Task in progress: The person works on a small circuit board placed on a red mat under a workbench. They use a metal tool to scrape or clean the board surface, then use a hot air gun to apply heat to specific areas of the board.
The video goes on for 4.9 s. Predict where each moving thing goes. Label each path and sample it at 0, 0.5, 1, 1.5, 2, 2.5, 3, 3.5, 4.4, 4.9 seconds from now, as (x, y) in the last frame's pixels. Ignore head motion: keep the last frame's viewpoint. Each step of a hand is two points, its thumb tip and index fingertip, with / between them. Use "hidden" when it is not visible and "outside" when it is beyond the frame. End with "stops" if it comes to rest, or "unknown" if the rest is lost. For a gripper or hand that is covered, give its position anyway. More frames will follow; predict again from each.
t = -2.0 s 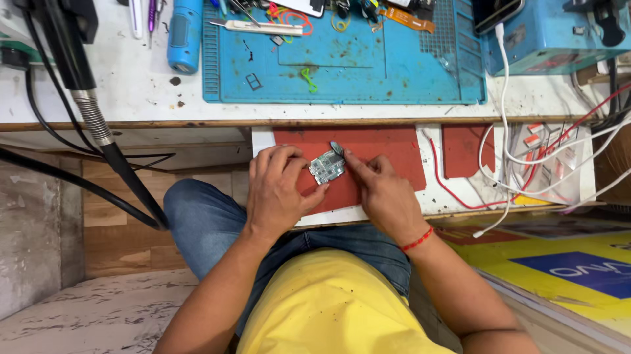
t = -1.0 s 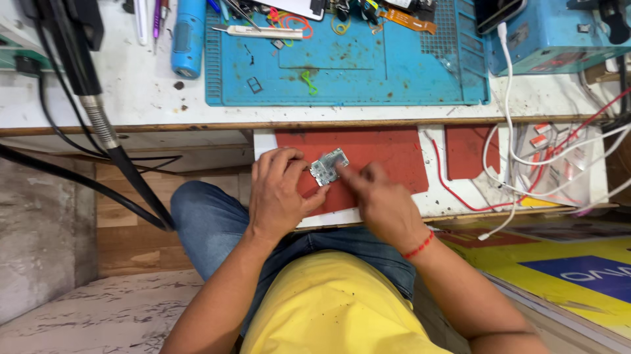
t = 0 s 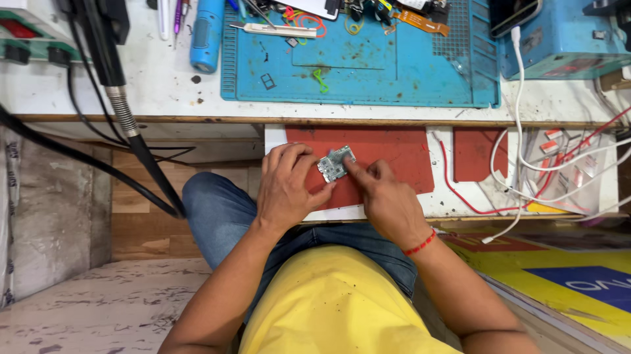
small green circuit board: (335, 164) (347, 156) (347, 156) (343, 158) stops
left hand: (332, 187)/(317, 160) (465, 302)/(478, 243) (461, 286)/(467, 246) (339, 183)/(325, 152) (336, 184)/(324, 157) stops
right hand: (367, 193)/(345, 166) (358, 184)/(346, 159) (372, 184)/(358, 161) (375, 187)/(354, 162) (373, 186)/(354, 159) (373, 193)/(350, 163) (376, 194)/(352, 163) (373, 192)/(351, 159) (370, 194)/(350, 165) (372, 188)/(348, 161)

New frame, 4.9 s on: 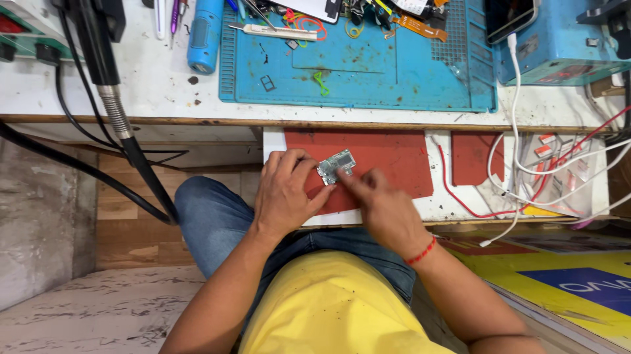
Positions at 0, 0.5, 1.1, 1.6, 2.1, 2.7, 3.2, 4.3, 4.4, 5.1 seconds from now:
purple and teal toothbrush: (341, 170) (392, 158) (418, 164) stops
black hot air gun with hose: (99, 45) (99, 45) (294, 195) (271, 240) (258, 200) (262, 199) (258, 198) (258, 198) (267, 207) (257, 200)
left hand: (329, 189)/(314, 163) (179, 114)/(117, 93) (296, 205)/(283, 171) (313, 226)/(318, 201) (294, 184)/(302, 171) (296, 181)/(300, 172) (287, 177)/(288, 165) (288, 176)/(290, 164) (305, 195)/(306, 181) (294, 180)/(297, 167)
right hand: (366, 193)/(341, 166) (399, 177)/(398, 160) (365, 205)/(386, 170) (311, 234)/(312, 205) (361, 171)/(350, 149) (356, 175)/(341, 147) (354, 175)/(342, 151) stops

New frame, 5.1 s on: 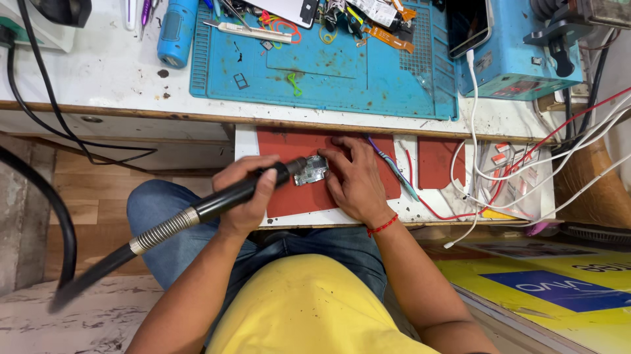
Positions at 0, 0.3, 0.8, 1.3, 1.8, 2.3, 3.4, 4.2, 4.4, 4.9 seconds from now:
small green circuit board: (312, 170) (310, 172) (307, 169) (313, 164) (325, 162) (327, 168) (307, 166) stops
black hot air gun with hose: (242, 193) (241, 192) (246, 198) (248, 197) (249, 196) (235, 197) (239, 197) (228, 191) (223, 184) (232, 191)
left hand: (277, 178)/(280, 166) (275, 173)/(276, 162) (282, 184)/(283, 172) (284, 186)/(284, 176) (283, 183)/(282, 170) (268, 175)/(272, 166) (270, 176)/(272, 172) (264, 171)/(264, 164) stops

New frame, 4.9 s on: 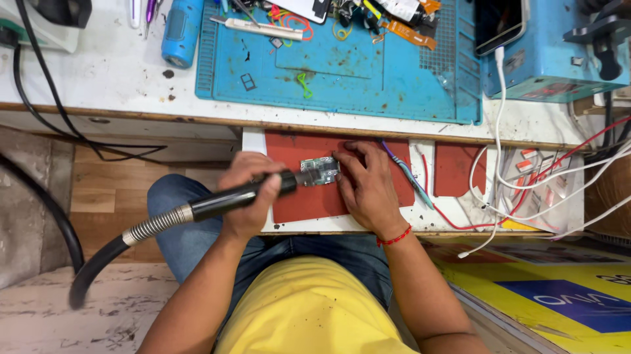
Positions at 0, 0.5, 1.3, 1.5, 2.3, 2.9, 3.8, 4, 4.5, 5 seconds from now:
black hot air gun with hose: (243, 196) (249, 198) (240, 195) (242, 197) (243, 211) (243, 218) (246, 217) (242, 215) (245, 224) (243, 220)
left hand: (278, 177)/(278, 167) (284, 181)/(283, 168) (277, 176)/(277, 166) (279, 180)/(278, 169) (277, 189)/(277, 179) (275, 191)/(272, 182) (282, 197)/(279, 186) (279, 189)/(275, 179) (279, 207)/(275, 195) (279, 199)/(273, 187)
right hand: (338, 174)/(336, 152) (338, 174)/(334, 150) (343, 169)/(341, 148) (343, 171)/(340, 149) (343, 184)/(323, 155) (336, 183)/(321, 155) (337, 181)/(323, 154) (336, 176)/(319, 149) (335, 181)/(319, 154) (327, 184)/(315, 150)

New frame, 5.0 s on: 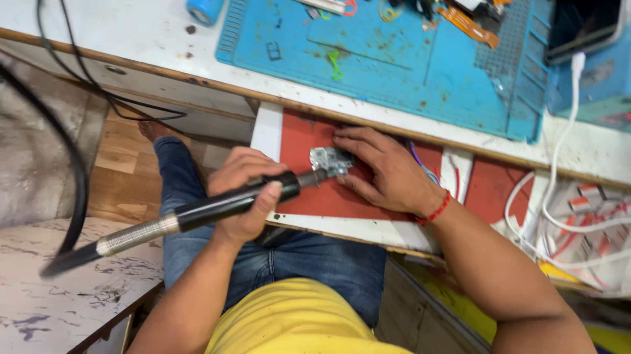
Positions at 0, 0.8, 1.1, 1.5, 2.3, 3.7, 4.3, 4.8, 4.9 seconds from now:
small green circuit board: (330, 160) (354, 167) (354, 167) (347, 167) (335, 160) (323, 167) (323, 165) (327, 168) (330, 170)
black hot air gun with hose: (237, 202) (254, 211) (251, 193) (243, 199) (239, 207) (239, 201) (239, 205) (242, 206) (239, 200)
left hand: (280, 186)/(278, 172) (295, 194)/(295, 177) (292, 182)/(293, 168) (279, 180)/(283, 169) (279, 188)/(281, 175) (281, 179)/(277, 163) (283, 189)/(283, 171) (283, 188)/(281, 171) (279, 178)/(276, 164)
right hand: (340, 179)/(332, 138) outside (496, 322)/outside (360, 187)/(356, 158) (345, 177)/(344, 142) (352, 174)/(338, 148) (351, 174)/(339, 150) (349, 185)/(335, 148) (349, 185)/(336, 149)

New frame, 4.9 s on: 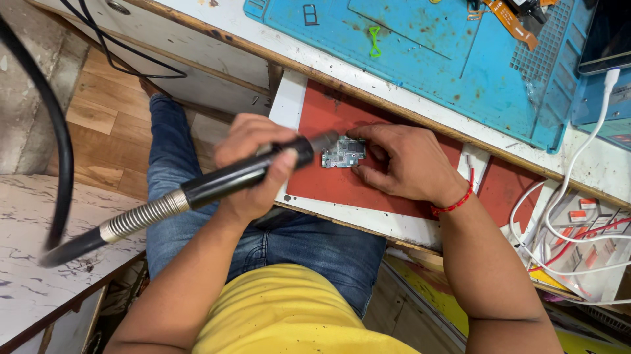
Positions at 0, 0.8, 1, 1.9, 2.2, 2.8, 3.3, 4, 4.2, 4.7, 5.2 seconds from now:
black hot air gun with hose: (247, 173) (249, 185) (250, 186) (246, 182) (258, 187) (257, 182) (254, 182) (250, 182) (249, 181) (250, 183) (245, 173)
left hand: (295, 154)/(290, 139) (294, 164)/(292, 148) (298, 173)/(295, 154) (299, 174)/(300, 154) (309, 180)/(306, 160) (309, 180)/(304, 157) (303, 170)/(295, 147) (297, 168)/(292, 148) (297, 169)/(294, 148) (299, 165)/(292, 147) (295, 154)/(288, 137)
right hand: (360, 172)/(351, 131) (363, 166)/(354, 128) (364, 167)/(353, 128) (364, 166)/(353, 128) (363, 170)/(349, 134) (366, 161)/(355, 134) stops

